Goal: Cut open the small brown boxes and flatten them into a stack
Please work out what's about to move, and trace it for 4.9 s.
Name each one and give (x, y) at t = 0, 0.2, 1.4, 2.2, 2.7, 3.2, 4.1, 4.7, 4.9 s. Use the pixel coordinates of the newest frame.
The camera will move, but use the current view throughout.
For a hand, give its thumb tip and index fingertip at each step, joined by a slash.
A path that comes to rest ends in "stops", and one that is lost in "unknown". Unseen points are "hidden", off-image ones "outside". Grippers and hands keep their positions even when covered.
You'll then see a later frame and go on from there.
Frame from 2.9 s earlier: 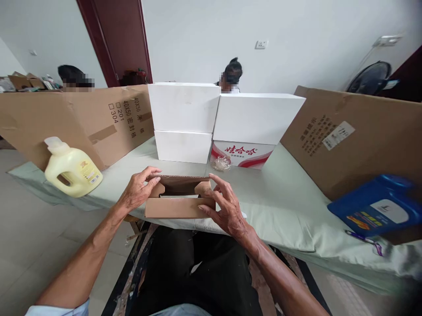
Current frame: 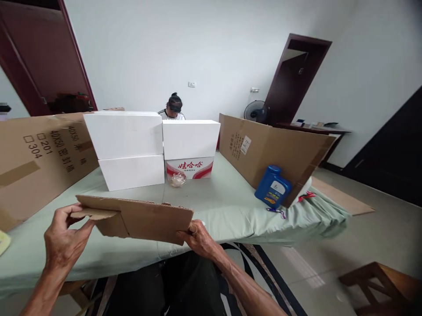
small brown cardboard box: (137, 219) (176, 201) (220, 161) (217, 165) stops
white utility knife: (190, 218) (190, 218) (190, 218) (190, 218) (190, 218) (174, 211) (133, 201) stops
left hand: (98, 211)/(80, 209) (109, 208)/(98, 202) (125, 238)/(122, 238) (126, 232)/(126, 233) (126, 232)/(127, 233) (126, 232)/(128, 233) (114, 240)/(116, 242) (97, 231)/(102, 231) (89, 210)/(93, 208)
right hand: (179, 233)/(188, 239) (203, 223)/(213, 234) (221, 170)/(223, 171) (220, 175)/(224, 174) (192, 211)/(194, 208) (180, 212)/(182, 214) (142, 203)/(143, 206) stops

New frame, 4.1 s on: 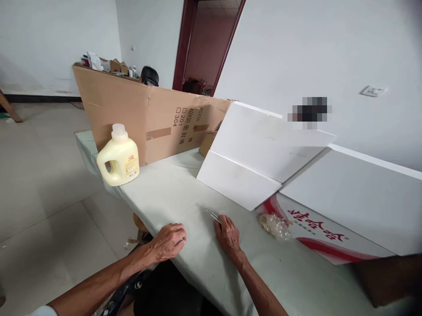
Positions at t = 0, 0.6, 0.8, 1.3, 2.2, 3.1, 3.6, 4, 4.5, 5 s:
small brown cardboard box: (207, 143) (207, 143) (207, 143) (206, 149) (214, 200) outside hidden hidden hidden hidden
white utility knife: (217, 219) (216, 218) (218, 218) (221, 217) (224, 223) outside outside outside outside outside
left hand: (182, 239)/(183, 243) (175, 216)/(177, 220) (178, 191)/(181, 191) (206, 151)/(206, 143) (163, 170)/(157, 176) (196, 224)/(190, 234) (193, 292)/(191, 215) (192, 293)/(192, 222) (190, 305)/(191, 249) (191, 311)/(199, 263)
right hand: (217, 220)/(216, 223) (219, 221)/(217, 225) (220, 222)/(217, 225) (221, 224)/(218, 228) (217, 222)/(217, 224) (256, 312)/(266, 269) (256, 294)/(254, 270) (269, 308)/(266, 288) (282, 295)/(281, 300) outside

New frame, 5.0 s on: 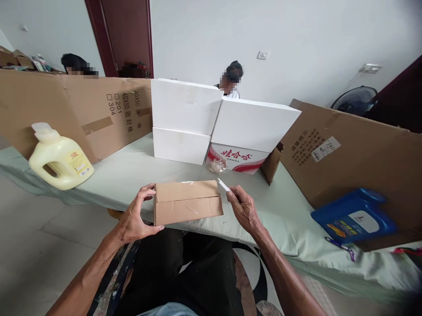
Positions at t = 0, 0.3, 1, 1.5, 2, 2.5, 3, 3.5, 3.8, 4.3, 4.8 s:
small brown cardboard box: (188, 202) (186, 204) (187, 206) (187, 207) (182, 204) (177, 202) (175, 201) (175, 203) (174, 201) (182, 199) (181, 195)
white utility knife: (226, 187) (211, 204) (203, 207) (211, 204) (228, 206) hidden hidden hidden hidden (239, 219) (239, 219)
left hand: (161, 223)/(155, 193) (158, 224)/(155, 194) (161, 226)/(159, 195) (160, 226)/(159, 196) (156, 223)/(157, 191) (153, 223)/(155, 185) (157, 185)/(161, 180) (162, 194)/(164, 197) (148, 218)/(156, 190) (155, 213)/(146, 184) (160, 199)/(141, 176)
right hand: (228, 191)/(226, 196) (219, 204)/(214, 206) (214, 206)/(214, 211) (219, 203)/(226, 210) (232, 206)/(231, 210) (197, 204)/(195, 189) (183, 201)/(188, 195) (180, 211)/(193, 201) (181, 211)/(191, 195) (209, 195)/(209, 184) (204, 199)/(204, 187)

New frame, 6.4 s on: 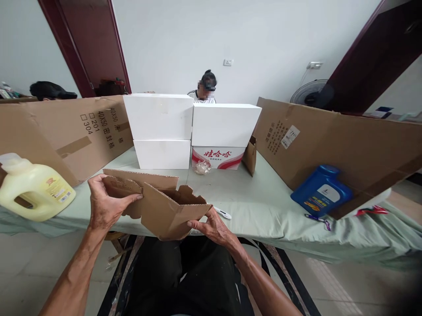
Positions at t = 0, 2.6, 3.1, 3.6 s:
small brown cardboard box: (158, 205) (163, 225) (153, 209) (167, 201)
left hand: (141, 192)/(110, 176) (127, 227)/(104, 209) (126, 203)/(102, 198) (140, 188)/(126, 183)
right hand: (188, 222)/(186, 215) (189, 200)/(187, 211) (191, 203)/(187, 214) (206, 219)/(209, 226)

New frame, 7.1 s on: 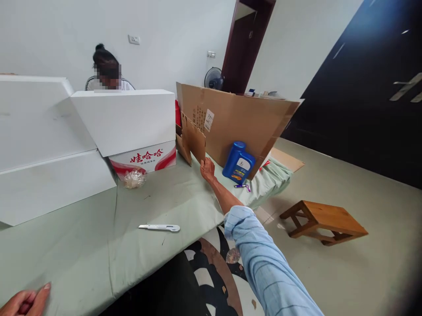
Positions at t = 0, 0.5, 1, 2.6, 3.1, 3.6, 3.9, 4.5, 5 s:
small brown cardboard box: (194, 140) (183, 145) (193, 139) stops
white utility knife: (160, 227) (160, 227) (160, 227) (111, 221) (110, 223) (110, 222) (106, 224) (82, 306) (81, 309)
right hand: (202, 162)/(200, 163) (186, 154)/(185, 159) (182, 169)/(186, 173) (114, 223)/(116, 223) (111, 227)/(115, 224) (115, 224)/(115, 224) (106, 225)/(109, 231) (76, 289)/(73, 307) (78, 301)/outside

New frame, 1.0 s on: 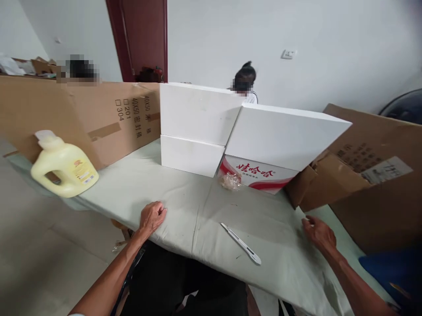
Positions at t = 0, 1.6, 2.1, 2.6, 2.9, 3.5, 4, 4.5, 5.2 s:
white utility knife: (242, 244) (203, 206) (203, 207) (204, 206) (209, 209) (197, 257) stops
left hand: (163, 209)/(160, 214) outside unknown
right hand: (293, 212)/(290, 218) (203, 208)/(203, 209) (200, 209)/(202, 209) (204, 210)/(203, 210) (206, 208)/(204, 213) (195, 241)/(183, 247) (192, 249)/(180, 256) stops

